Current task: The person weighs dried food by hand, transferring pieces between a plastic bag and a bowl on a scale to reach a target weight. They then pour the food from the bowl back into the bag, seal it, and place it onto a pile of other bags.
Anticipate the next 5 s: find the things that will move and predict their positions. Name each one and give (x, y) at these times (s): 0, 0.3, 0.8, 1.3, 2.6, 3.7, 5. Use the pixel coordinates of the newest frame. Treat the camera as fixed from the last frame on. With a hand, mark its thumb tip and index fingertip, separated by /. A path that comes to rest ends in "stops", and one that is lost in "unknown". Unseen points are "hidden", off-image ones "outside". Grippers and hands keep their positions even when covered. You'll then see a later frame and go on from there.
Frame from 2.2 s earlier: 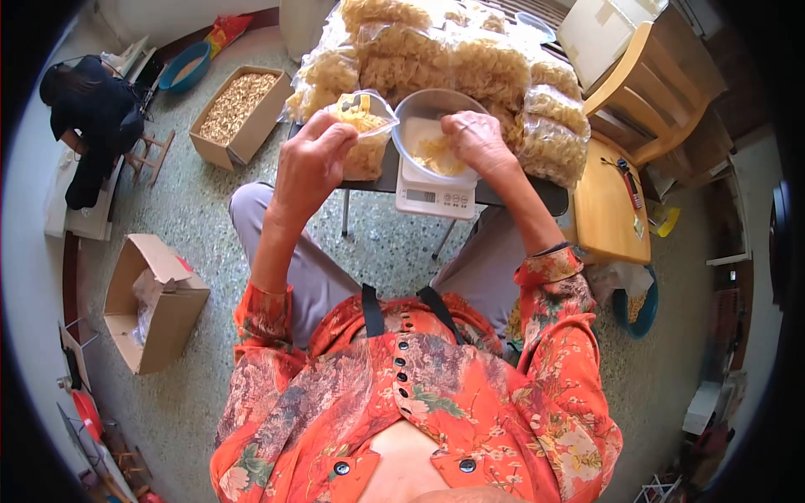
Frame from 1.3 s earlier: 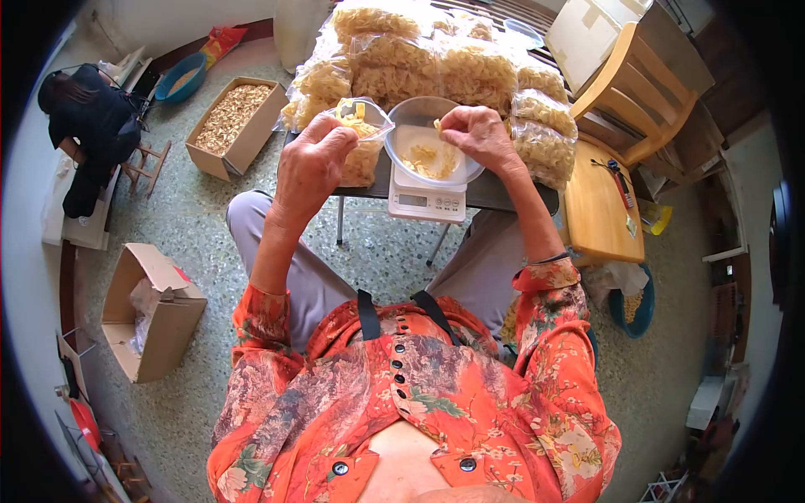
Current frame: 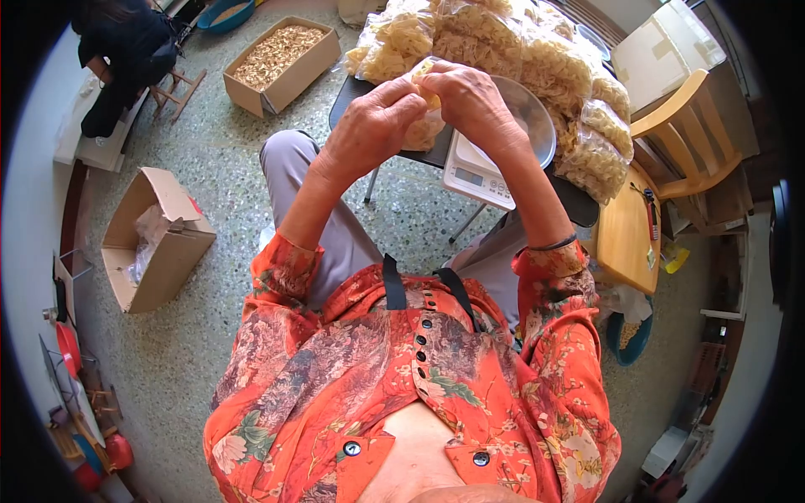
clear plastic bag of dried strips: (421, 116) (425, 108) (431, 108) (439, 107) (430, 114) (421, 114) (416, 98)
left hand: (424, 113)/(423, 109) (420, 105)/(420, 98) (425, 102)/(425, 93) (430, 101)/(431, 93) (422, 105)/(423, 96) (411, 100)/(414, 89) (411, 100)/(417, 80)
right hand: (435, 92)/(420, 84) (447, 78)/(439, 65) (495, 153)/(489, 125) (490, 142)/(484, 122) (448, 69)/(445, 57) (445, 90)/(452, 93) (444, 80)/(444, 81)

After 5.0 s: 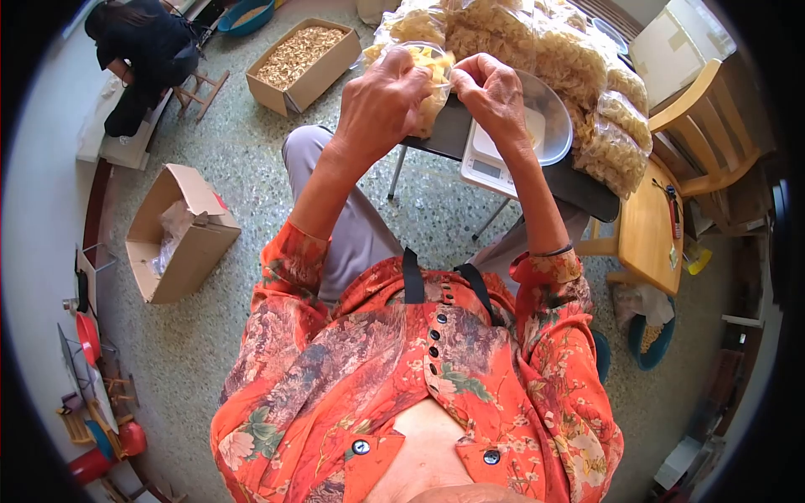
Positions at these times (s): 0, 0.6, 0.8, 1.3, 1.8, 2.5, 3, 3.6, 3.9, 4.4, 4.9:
clear plastic bag of dried strips: (429, 91) (425, 96) (428, 103) (436, 109) (436, 106) (441, 96) (442, 97) (443, 105) (443, 106) (446, 94) (440, 98)
small pinch of dried yellow strips: hidden hidden hidden hidden hidden hidden hidden (508, 128) (506, 123) (528, 81) (442, 63)
left hand: (423, 93)/(428, 72) (421, 96)/(437, 81) (423, 91)/(425, 86) (433, 95)/(429, 92) (428, 99)/(430, 92) (433, 101)/(431, 91) (432, 98)/(431, 89) (434, 99)/(437, 89) (433, 98)/(436, 86) stops
right hand: (455, 72)/(456, 74) (451, 76)/(450, 76) (445, 80)/(441, 77) (472, 81)/(470, 82) (512, 113)/(502, 99) (511, 121)/(501, 109) (540, 117)/(542, 114) (522, 129)/(524, 122) (519, 128)/(517, 126) (528, 101)/(529, 99) (446, 62)/(448, 49)

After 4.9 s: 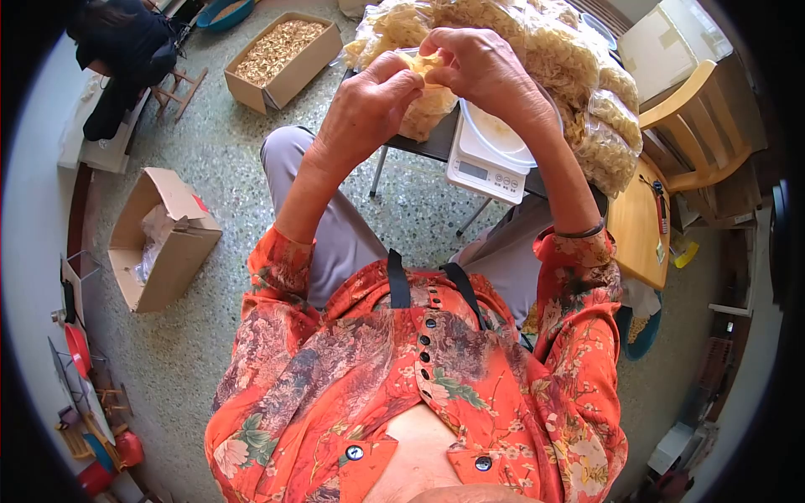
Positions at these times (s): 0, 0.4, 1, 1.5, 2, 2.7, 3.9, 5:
clear plastic bag of dried strips: (425, 101) (422, 109) (428, 95) (396, 85) (353, 72) (332, 62) (336, 59) (373, 73)
left hand: (419, 93)/(420, 83) (418, 83)/(422, 74) (405, 82)/(409, 74) (371, 67)/(368, 61) (326, 56)/(324, 51) (309, 57)/(305, 53) (313, 57)/(310, 51) (348, 73)/(350, 64)
right hand: (431, 61)/(434, 47) (429, 80)/(416, 78) (615, 244)/(612, 245) (540, 315)/(545, 313) (534, 309)/(546, 295) (536, 322)/(551, 309) (546, 316)/(544, 314) (541, 325)/(546, 327)

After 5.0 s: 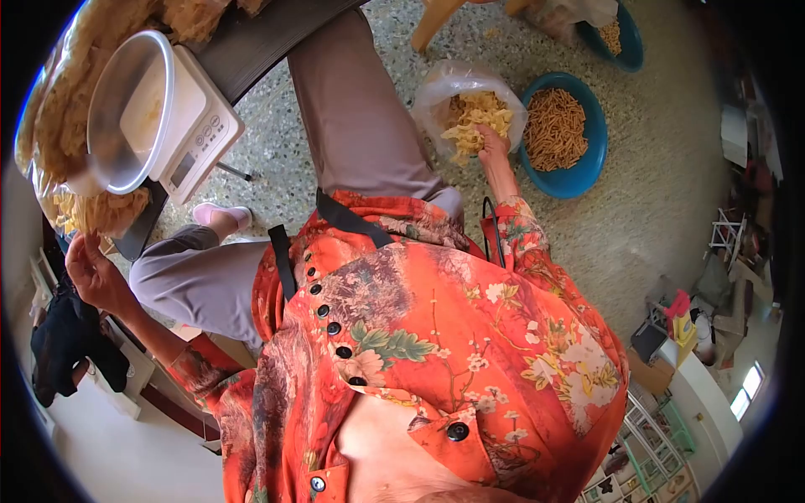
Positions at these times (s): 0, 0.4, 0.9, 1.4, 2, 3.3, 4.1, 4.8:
clear plastic bag of dried strips: (96, 209) (102, 198) (101, 196) (105, 199) (110, 219) (107, 216) (124, 226) (116, 227)
large handful of dried yellow strips: (478, 123) (479, 125) (481, 128) (478, 125) (484, 124) (536, 95) outside hidden
left hand: (89, 239)/(84, 234) (92, 231)/(87, 226) (92, 226)/(88, 224) (92, 227)/(87, 226) (84, 217)/(78, 219) (77, 196)/(70, 202) (78, 199)/(73, 205) (77, 202)/(69, 209)
right hand: (476, 122)/(485, 117) (479, 124)/(488, 118) (485, 124)/(487, 115) (490, 147)/(486, 127) (495, 124)/(488, 116) (548, 100)/(547, 83) outside unknown

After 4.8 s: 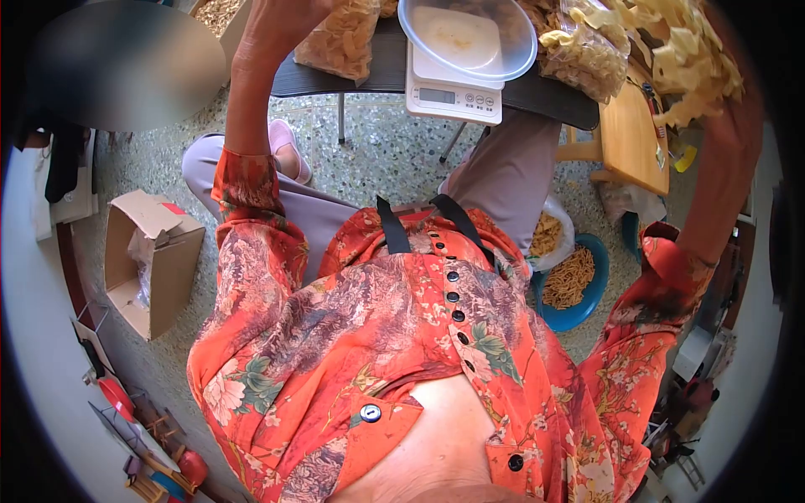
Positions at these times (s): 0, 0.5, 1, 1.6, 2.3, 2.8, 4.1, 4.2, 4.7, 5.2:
clear plastic bag of dried strips: (340, 40) (347, 30) (347, 25) (347, 23) (348, 30) stops
large handful of dried yellow strips: (673, 50) (658, 39) (632, 39) (610, 18) (586, 36) (586, 39) (577, 40) (575, 39) (548, 29) (507, 30)

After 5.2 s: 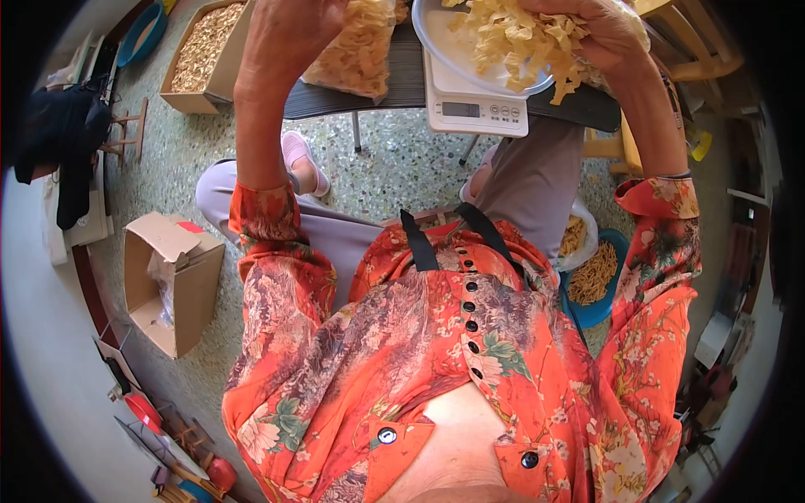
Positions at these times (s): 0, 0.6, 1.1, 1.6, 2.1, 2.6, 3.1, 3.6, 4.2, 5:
clear plastic bag of dried strips: (353, 50) (359, 44) (366, 40) (373, 42) (371, 30) stops
large handful of dried yellow strips: (522, 38) (501, 35) (503, 35) (505, 41) (499, 10) (508, 15) (511, 26) stops
right hand: (535, 5)/outside (508, 16)/outside (500, 15)/outside (500, 23)/outside (503, 12)/outside (527, 22)/outside (559, 3)/outside outside outside outside

